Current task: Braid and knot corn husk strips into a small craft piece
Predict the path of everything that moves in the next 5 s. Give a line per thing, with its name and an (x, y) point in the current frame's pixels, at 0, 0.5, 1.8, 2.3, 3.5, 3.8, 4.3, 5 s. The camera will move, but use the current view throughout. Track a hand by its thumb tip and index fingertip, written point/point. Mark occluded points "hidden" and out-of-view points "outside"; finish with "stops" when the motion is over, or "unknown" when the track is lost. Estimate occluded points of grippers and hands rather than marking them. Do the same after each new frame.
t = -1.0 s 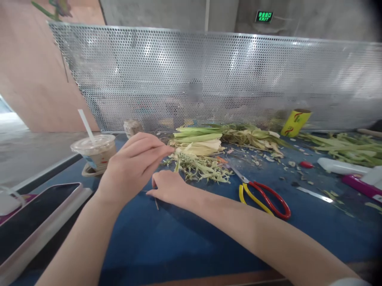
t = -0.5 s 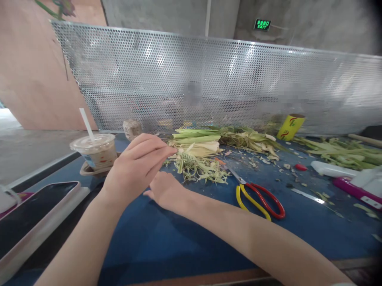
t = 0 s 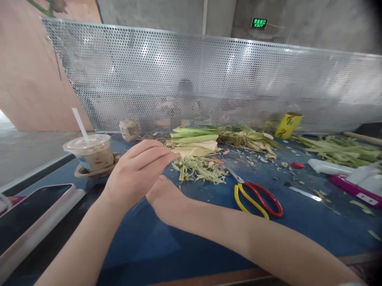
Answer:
braided corn husk craft piece: (185, 162) (193, 169) (193, 169) (188, 173) (191, 174) (197, 170) (210, 179) (208, 176)
short piece of brown twine: (176, 175) (201, 146) hidden hidden hidden hidden hidden hidden
left hand: (167, 162)/(180, 160) (182, 165)/(188, 166) (188, 168)/(191, 169) (187, 168)/(191, 167) (187, 173)/(192, 176) (194, 173)/(198, 175) (200, 177)/(205, 178) (196, 173)/(200, 177)

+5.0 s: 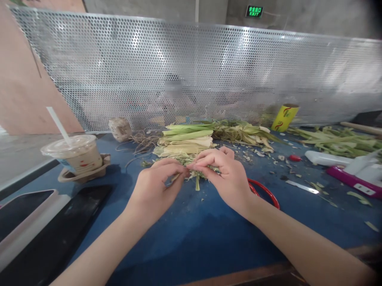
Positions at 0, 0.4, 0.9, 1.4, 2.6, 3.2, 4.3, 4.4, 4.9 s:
braided corn husk craft piece: (196, 176) (195, 172) (198, 174) (200, 178) (201, 179) (204, 178) (201, 175) (199, 176) (197, 167)
short piece of brown twine: hidden hidden (199, 162) hidden hidden (176, 187) (195, 180) (190, 176) hidden
left hand: (184, 174)/(189, 178) (185, 173)/(190, 173) (185, 176)/(191, 178) (187, 176)/(195, 178) (189, 177)/(192, 182) (188, 178)/(198, 179) (190, 181)/(198, 176) (190, 180)/(196, 175) (185, 169)/(185, 165)
right hand: (197, 165)/(198, 173) (204, 160)/(205, 165) (208, 157)/(212, 162) (200, 170)/(204, 170) (198, 174)/(207, 171) (200, 170)/(210, 164) (199, 190)/(194, 175) (198, 194)/(194, 174) (203, 166)/(209, 180)

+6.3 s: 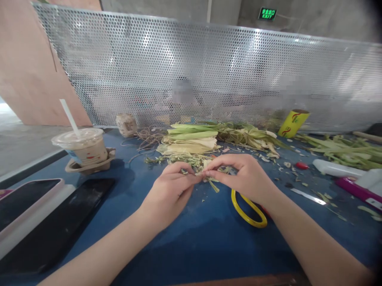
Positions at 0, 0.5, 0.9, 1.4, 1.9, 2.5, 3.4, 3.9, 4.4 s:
braided corn husk craft piece: (208, 179) (211, 179) (212, 188) (220, 197) (230, 219) (230, 232) (228, 230) (225, 230) (219, 234)
short piece of brown twine: hidden (180, 185) (187, 187) (189, 192) (191, 200) (202, 211) (201, 211) (202, 214) (199, 216)
left hand: (194, 181)/(207, 181) (199, 181)/(207, 179) (204, 189)/(211, 191) (208, 197)/(216, 202) (205, 211)/(213, 213) (207, 219)/(212, 217) (205, 223)/(210, 223) (204, 221)/(207, 220) (200, 222)/(205, 218)
right hand: (210, 174)/(204, 176) (209, 169)/(205, 167) (213, 181)/(198, 181) (212, 194)/(205, 196) (224, 206)/(215, 214) (219, 210)/(216, 216) (211, 204)/(204, 213) (222, 209)/(200, 210) (217, 217)/(197, 205)

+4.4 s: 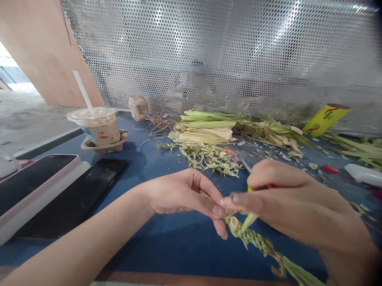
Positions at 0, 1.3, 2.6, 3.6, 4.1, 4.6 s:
braided corn husk craft piece: (257, 240) (249, 194) (253, 223) (254, 224) (255, 225) (256, 230)
short piece of brown twine: (227, 214) (230, 182) (226, 206) (227, 205) (227, 207) (232, 207)
left hand: (223, 218)/(235, 217) (226, 189)/(233, 189) (227, 207)/(234, 213) (227, 208)/(234, 213) (225, 209)/(234, 212) (229, 214)/(236, 218)
right hand: (249, 217)/(234, 203) (233, 174)/(232, 174) (236, 204)/(222, 203) (232, 199)/(232, 204) (233, 207)/(231, 206) (234, 208)/(223, 205)

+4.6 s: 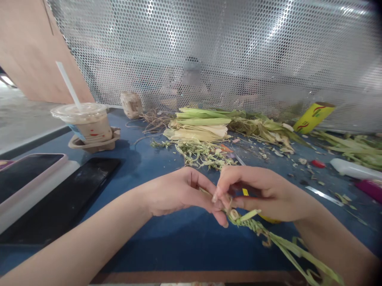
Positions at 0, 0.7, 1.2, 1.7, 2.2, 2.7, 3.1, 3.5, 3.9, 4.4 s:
braided corn husk craft piece: (252, 225) (246, 216) (241, 198) (234, 188) (229, 185) (230, 182) (233, 189) (232, 193) (223, 187) (226, 185)
short piece of brown twine: (228, 203) (217, 195) (215, 187) (219, 182) (213, 178) (218, 177) (219, 181) (213, 181) (211, 181) (215, 179)
left hand: (226, 210)/(233, 213) (224, 202)/(228, 214) (222, 192)/(223, 201) (223, 186)/(226, 196) (219, 182)/(220, 194) (219, 178)/(219, 187) (223, 181)/(226, 193) (220, 183)/(224, 194) (217, 185)/(220, 193) (220, 182)/(222, 193)
right hand: (231, 204)/(220, 202) (229, 200)/(213, 188) (227, 186)/(216, 188) (232, 180)/(219, 185) (238, 178)/(218, 176) (237, 174)/(227, 179) (226, 189)/(231, 184) (229, 186)/(230, 187) (225, 182)/(229, 187) (223, 175)/(221, 180)

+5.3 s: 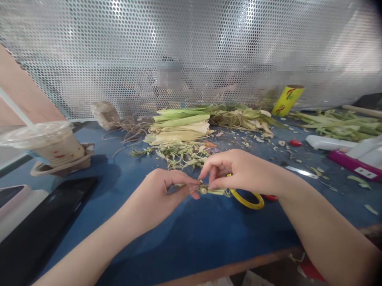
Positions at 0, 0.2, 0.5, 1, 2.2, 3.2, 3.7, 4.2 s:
braided corn husk craft piece: (212, 191) (215, 189) (213, 189) (208, 182) (199, 194) (194, 204) (198, 187) (192, 174)
short piece of brown twine: (200, 185) (200, 184) (197, 181) (204, 176) (197, 175) (198, 184) (201, 173) (199, 169)
left hand: (197, 185)/(204, 197) (199, 185)/(203, 197) (196, 179)/(202, 188) (190, 178)/(200, 180) (181, 171)/(186, 182) (183, 179)/(188, 193) (181, 176)/(186, 185) (188, 168)/(186, 171)
right hand: (212, 187)/(202, 184) (217, 184)/(208, 184) (220, 183)/(222, 190) (219, 174)/(216, 178) (209, 176)/(219, 181) (207, 186)/(219, 182) (207, 170)/(220, 168) (205, 167)/(218, 170)

